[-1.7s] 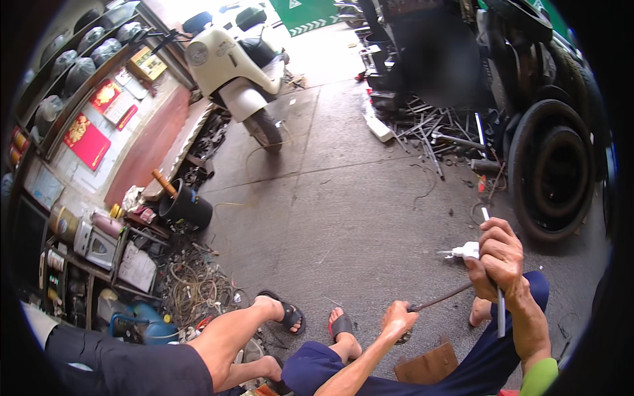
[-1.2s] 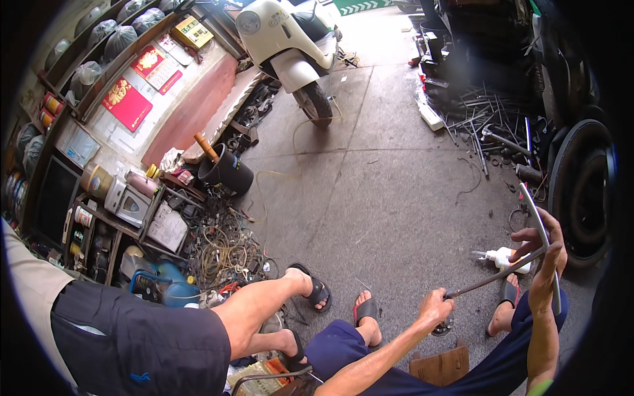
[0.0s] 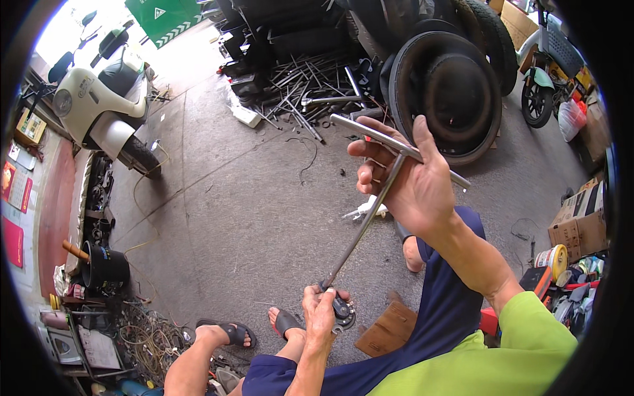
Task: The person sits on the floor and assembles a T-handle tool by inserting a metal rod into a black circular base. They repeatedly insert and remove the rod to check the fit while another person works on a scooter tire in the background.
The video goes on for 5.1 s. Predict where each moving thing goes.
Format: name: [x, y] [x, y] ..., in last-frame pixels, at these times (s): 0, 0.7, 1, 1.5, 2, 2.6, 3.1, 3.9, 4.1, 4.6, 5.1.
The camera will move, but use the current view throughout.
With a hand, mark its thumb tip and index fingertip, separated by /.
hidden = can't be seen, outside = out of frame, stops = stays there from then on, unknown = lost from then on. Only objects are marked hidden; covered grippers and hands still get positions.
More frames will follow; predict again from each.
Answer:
metal T-handle socket wrench: [376, 206] [357, 213] [350, 215] [346, 209] [328, 211] [333, 200] [334, 204] [347, 194] [344, 193] [329, 200] [335, 201]
black round horn with bracket: [342, 310] [330, 314] [335, 314] [316, 308] [258, 305] [265, 292] [301, 288] [308, 285] [301, 286] [282, 291] [265, 288]
left hand: [330, 290]/[328, 286] [322, 295]/[320, 295] [327, 294]/[323, 294] [303, 291]/[297, 289] [257, 288]/[251, 290] [266, 275]/[261, 277] [286, 267]/[283, 267] [294, 268]/[289, 264] [287, 270]/[281, 267] [264, 273]/[261, 273] [265, 274]/[260, 273]
right hand: [427, 118]/[362, 125] [390, 145]/[357, 167] [353, 170]/[348, 164] [362, 160]/[360, 164] [377, 145]/[371, 168] [376, 139]/[365, 153] [382, 138]/[356, 147] [356, 160]/[366, 180] [352, 161]/[371, 186] [351, 166]/[354, 175] [362, 149]/[358, 176]

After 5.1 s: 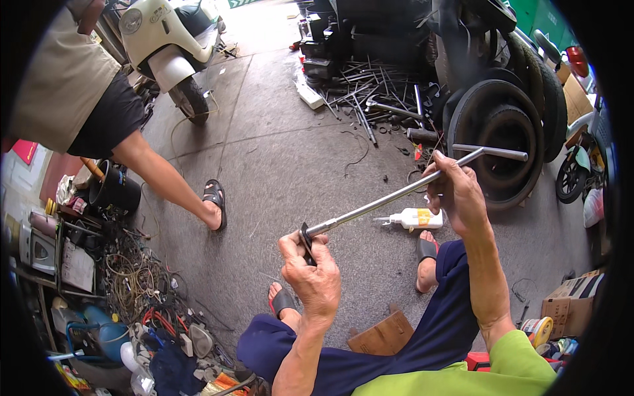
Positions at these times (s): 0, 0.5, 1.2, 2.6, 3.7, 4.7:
metal T-handle socket wrench: [404, 191] [395, 193] [405, 194] [407, 188] [415, 194] [418, 195]
black round horn with bracket: [308, 252] [302, 253] [305, 251] [317, 259] [321, 264] [326, 266]
right hand: [441, 154]/[429, 176] [427, 168]/[425, 179] [431, 166]/[417, 183] [425, 181]/[412, 172] [421, 189]/[414, 191] [421, 187]/[420, 194]

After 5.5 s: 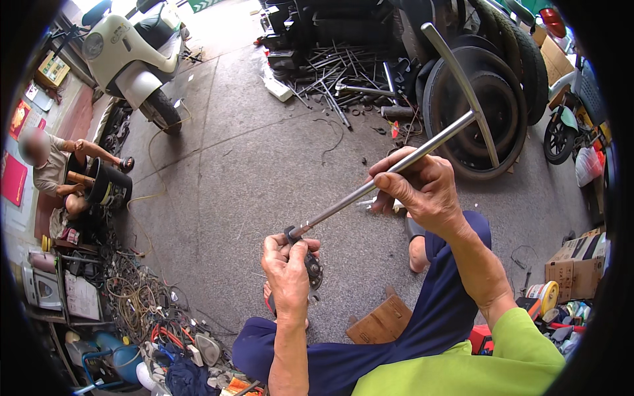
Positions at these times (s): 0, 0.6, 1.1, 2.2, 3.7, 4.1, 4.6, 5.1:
metal T-handle socket wrench: [388, 172] [406, 166] [432, 178] [388, 273] [390, 230] [404, 206] [424, 192] [421, 201]
black round horn with bracket: [310, 267] [322, 276] [329, 281] [303, 336] [320, 326] [317, 302] [280, 291] [244, 302]
small silver open-end spanner: hidden [309, 286] [315, 292] hidden hidden [307, 319] [278, 311] [244, 319]
left hand: [300, 241]/[295, 236] [316, 248]/[315, 242] [331, 257]/[328, 251] [310, 320]/[303, 317] [319, 303]/[313, 302] [312, 280]/[307, 279] [267, 267]/[264, 267] [222, 280]/[222, 277]
right hand: [378, 182]/[372, 174] [451, 128]/[407, 116] [502, 125]/[456, 92] [392, 285]/[411, 261] [404, 194]/[381, 214] [437, 162]/[407, 181] [473, 138]/[444, 150] [418, 163]/[415, 176]

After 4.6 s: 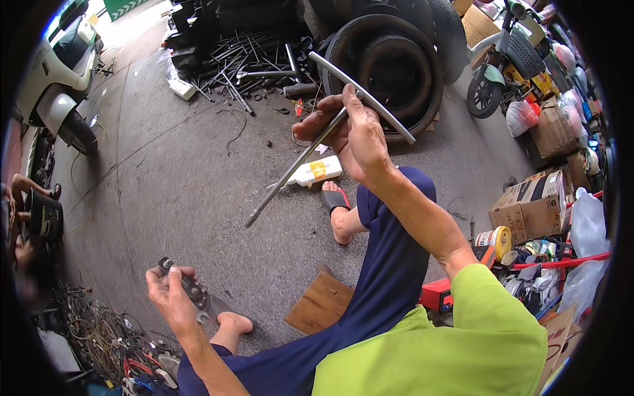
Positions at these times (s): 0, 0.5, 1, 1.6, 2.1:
metal T-handle socket wrench: [305, 155] [316, 168] [279, 212] [301, 155] [308, 134]
black round horn with bracket: [192, 290] [158, 307] [162, 335] [171, 325] [180, 310]
small silver open-end spanner: [197, 311] [164, 325] [162, 349] [170, 340] [178, 327]
left hand: [173, 268]/[171, 269] [132, 289]/[134, 286] [132, 314]/[136, 314] [144, 305]/[146, 305] [161, 293]/[160, 295]
right hand: [352, 87]/[319, 107] [303, 130]/[306, 144] [267, 202]/[270, 191] [289, 140]/[297, 137] [297, 119]/[303, 117]

